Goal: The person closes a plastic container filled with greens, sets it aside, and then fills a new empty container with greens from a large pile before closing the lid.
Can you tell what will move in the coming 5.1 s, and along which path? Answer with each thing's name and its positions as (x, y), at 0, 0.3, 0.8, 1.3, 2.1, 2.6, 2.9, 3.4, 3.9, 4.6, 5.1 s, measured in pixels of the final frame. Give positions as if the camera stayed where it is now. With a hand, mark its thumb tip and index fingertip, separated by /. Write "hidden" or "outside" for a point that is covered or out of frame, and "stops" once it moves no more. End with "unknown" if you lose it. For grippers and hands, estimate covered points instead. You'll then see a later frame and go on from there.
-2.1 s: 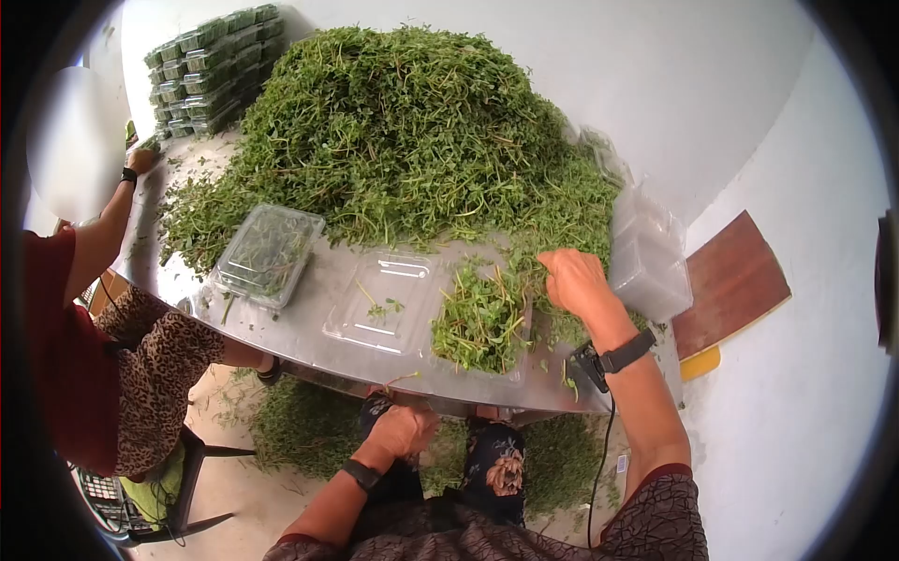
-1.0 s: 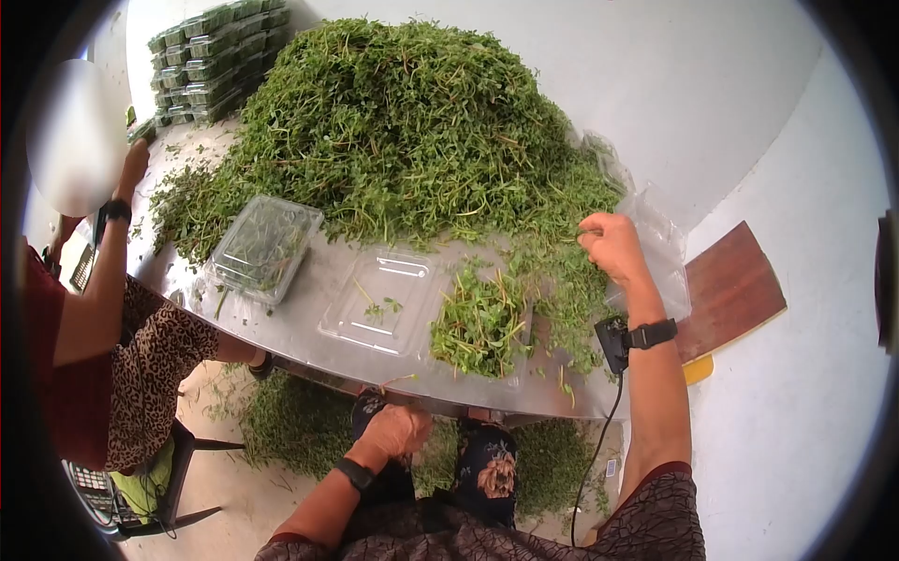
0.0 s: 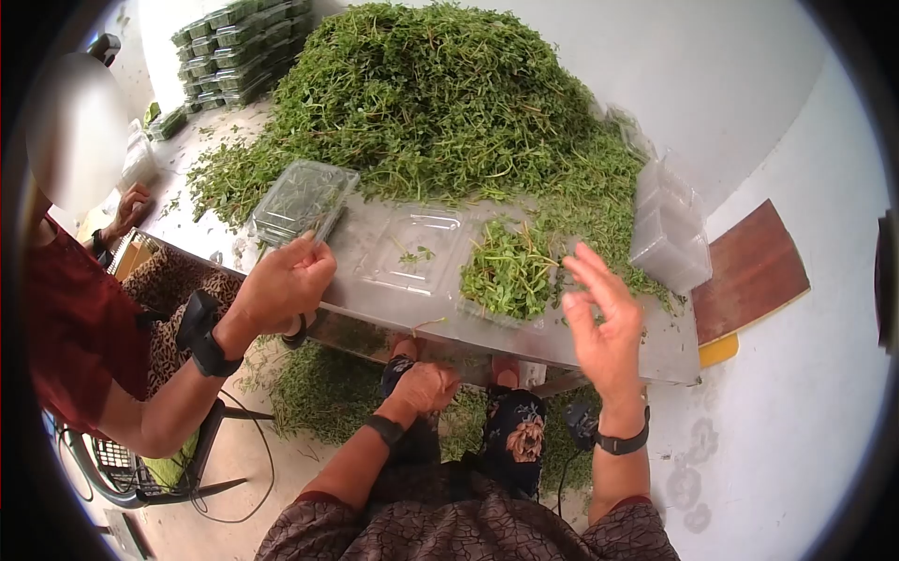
left hand: (455, 386)/(449, 384) (456, 386)/(449, 384) (455, 386)/(448, 385) (453, 386)/(448, 383) (499, 352)/(512, 310) (521, 336)/(522, 300) (517, 334)/(517, 306) (518, 333)/(516, 307) (479, 341)/(484, 302) (456, 407)/(447, 402) (447, 393)/(432, 393)
right hand: (571, 290)/(574, 256) (512, 321)/(519, 279) (492, 322)/(494, 290) (527, 331)/(531, 292) (542, 318)/(549, 275) (524, 292)/(527, 277) (542, 297)/(538, 273) (529, 277)/(530, 259) (567, 280)/(567, 257) (590, 191)/(590, 169) (574, 191)/(568, 181)

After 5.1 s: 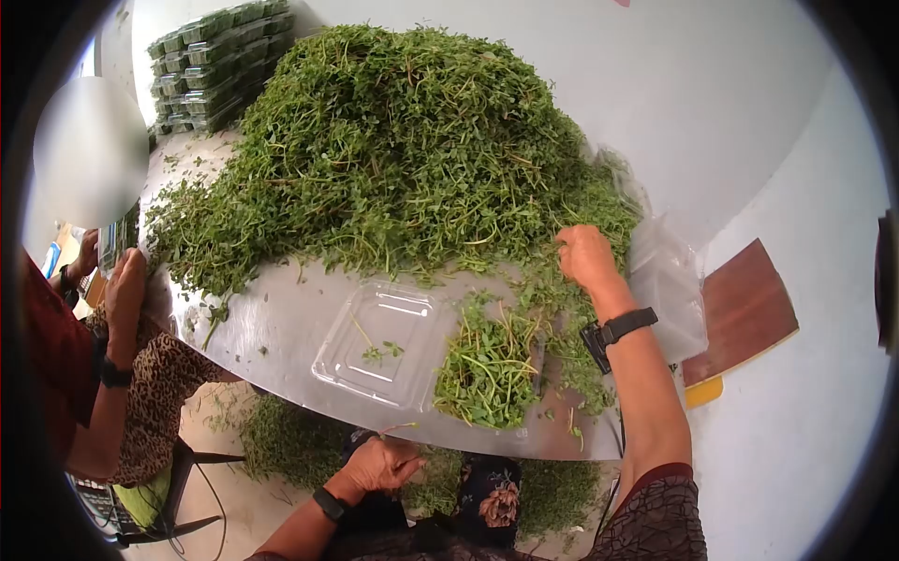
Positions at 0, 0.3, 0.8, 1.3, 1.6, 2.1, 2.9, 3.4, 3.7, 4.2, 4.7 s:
long-stemmed sprig of greens: (560, 243) (575, 252) (582, 282) (495, 375) (482, 380) hidden hidden hidden hidden hidden hidden
left hand: (420, 464)/(404, 463) (423, 458)/(411, 457) (426, 459)/(412, 457) (427, 457)/(414, 456) (427, 458)/(415, 455) (433, 457)/(418, 456) (431, 458)/(417, 456) (433, 456)/(419, 454) (434, 456)/(416, 455) (431, 458)/(418, 455) (443, 467)/(447, 455)
right hand: (563, 250)/(557, 238) (585, 245)/(578, 240) (614, 259)/(601, 247) (511, 351)/(499, 333) (524, 372)/(531, 327) (450, 459)/(466, 414) (506, 360)/(511, 355) (490, 379)/(488, 379) (480, 395)/(482, 396) (503, 413)/(507, 387) (508, 394)/(510, 388)

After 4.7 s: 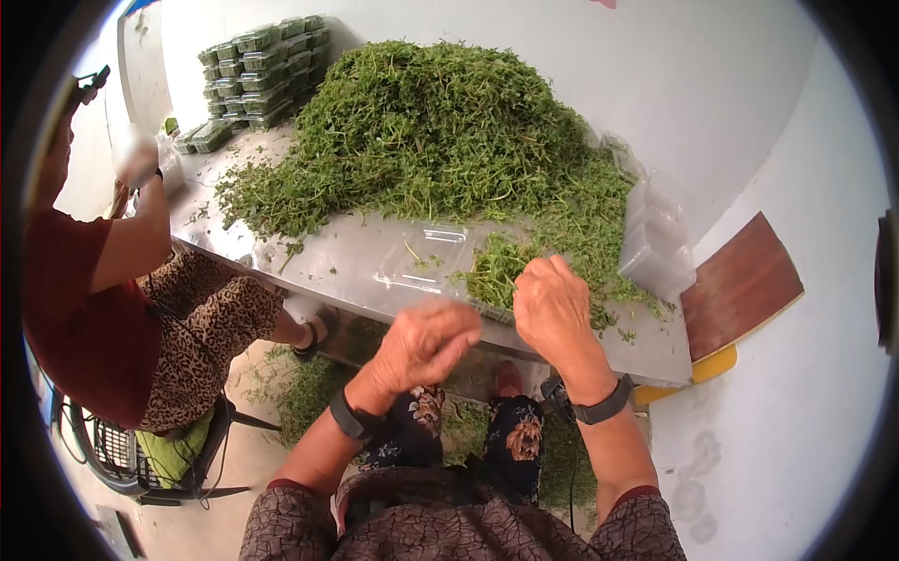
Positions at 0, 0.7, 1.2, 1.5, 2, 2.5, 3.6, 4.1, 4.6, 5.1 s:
short green stem piece: hidden (527, 247) (532, 239) (553, 271) (586, 325) hidden hidden hidden hidden hidden
left hand: (474, 340)/(478, 329) (508, 254)/(520, 243) (519, 249)/(528, 242) (516, 252)/(528, 245) (510, 261)/(523, 253) (448, 300)/(455, 260) (496, 303)/(498, 283) (498, 302)/(490, 286) (494, 312)/(501, 280) (507, 309)/(499, 293)
right hand: (523, 292)/(524, 288) (538, 258)/(539, 244) (547, 253)/(544, 243) (537, 258)/(543, 259) (595, 301)/(588, 306) (571, 351)/(583, 309) (507, 324)/(515, 299) (521, 289)/(518, 256) (504, 274)/(494, 260) (517, 230)/(521, 227)

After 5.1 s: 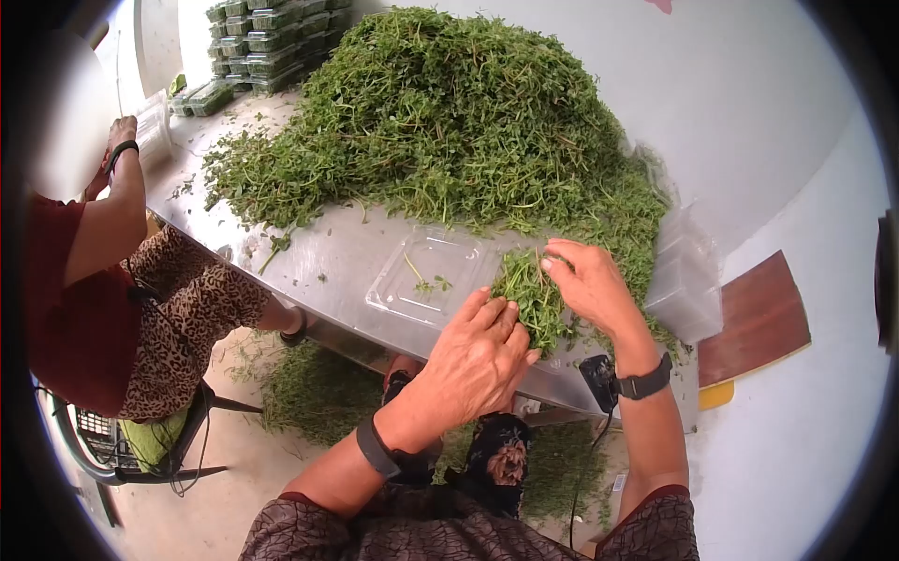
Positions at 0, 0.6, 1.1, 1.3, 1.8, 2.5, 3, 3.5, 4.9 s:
left hand: (525, 351)/(519, 331) (532, 344)/(520, 327) (554, 336)/(545, 283) (552, 335)/(544, 289) (547, 333)/(538, 294) (543, 329)/(539, 288) (543, 329)/(534, 299) (542, 328)/(535, 299) (439, 381)/(448, 367)
right hand: (549, 256)/(552, 249) (522, 286)/(516, 274) (553, 283)/(533, 264) (582, 280)/(572, 262) (564, 292)/(558, 270) (554, 292)/(546, 274) (546, 277)/(538, 259) (532, 272)/(526, 256) (520, 388)/(542, 351)

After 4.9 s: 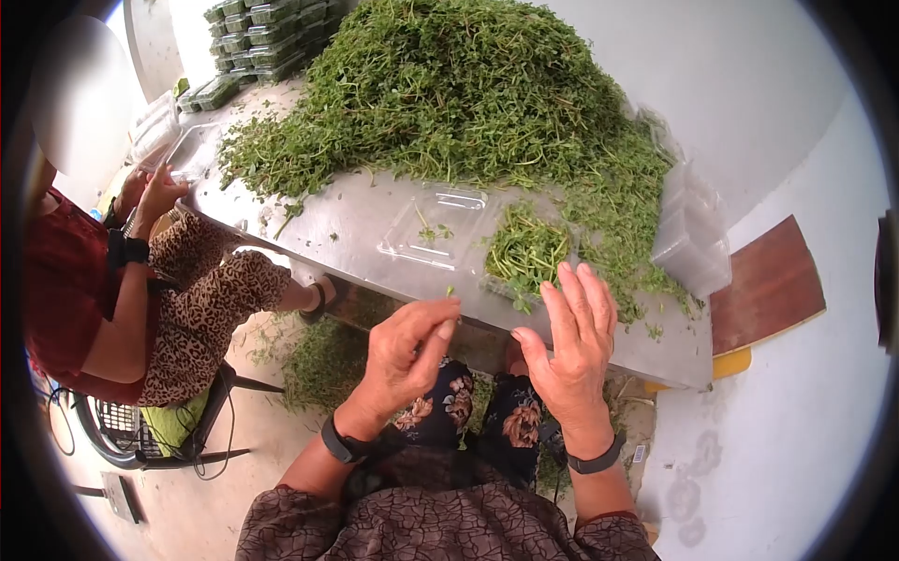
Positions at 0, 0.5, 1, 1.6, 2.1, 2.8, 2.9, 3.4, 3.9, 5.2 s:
clear plastic clamshell container of greens: (506, 248) (506, 248) (506, 248) (506, 248) (506, 248) (506, 248) (506, 248) (506, 248) (530, 258) (537, 258)
left hand: (445, 325)/(454, 310) (495, 301)/(516, 261) (501, 299)/(513, 273) (495, 323)/(523, 298) (525, 309)/(537, 281) (391, 302)/(394, 278) (356, 288)/(352, 260) (377, 265)/(394, 250) (434, 270)/(470, 260) (545, 253)/(509, 197)
right hand: (526, 332)/(544, 290) (531, 306)/(537, 292) (541, 288)/(542, 285) (559, 321)/(564, 296) (542, 326)/(552, 293) (555, 320)/(561, 290) (559, 321)/(566, 290) (570, 335)/(583, 310) (572, 330)/(586, 308) (581, 315)/(610, 285)

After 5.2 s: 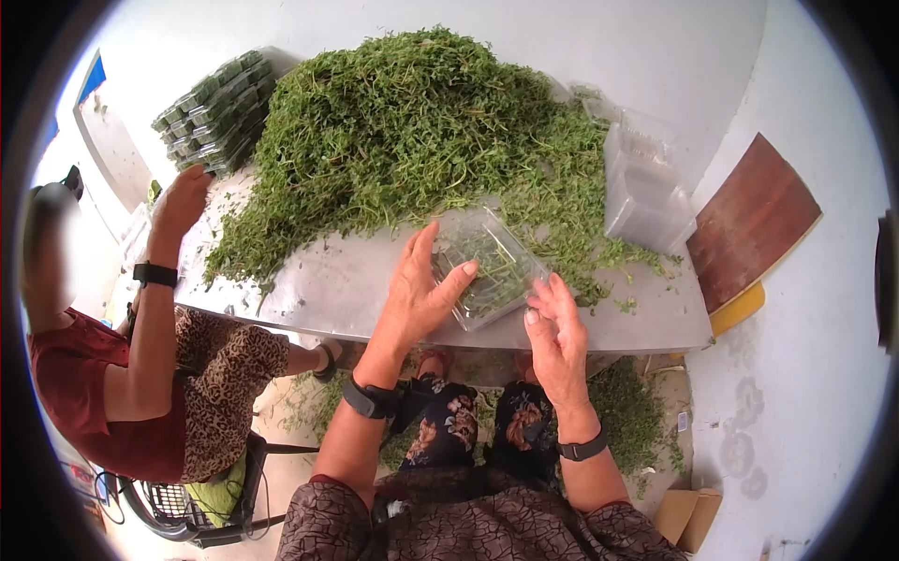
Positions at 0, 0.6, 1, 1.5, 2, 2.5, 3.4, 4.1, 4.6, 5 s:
clear plastic clamshell container of greens: (487, 269) (479, 344) (468, 412) (444, 458) (450, 493) (455, 494) (459, 491) (464, 491) (465, 493) (457, 494)
left hand: (472, 266)/(433, 224) (429, 345)/(414, 318) (399, 402)/(394, 392) (384, 446)/(385, 416) (403, 488)/(407, 464) (408, 503)/(409, 476) (405, 496)/(400, 482) (400, 499)/(397, 471) (399, 501)/(393, 489) (404, 502)/(396, 489)
right hand: (527, 313)/(555, 275) (532, 347)/(539, 306) (519, 412)/(525, 364) (491, 450)/(480, 411) (503, 477)/(452, 459) (509, 482)/(467, 467) (498, 495)/(498, 465) (507, 496)/(504, 480) (506, 500)/(505, 483) (503, 508)/(507, 492)

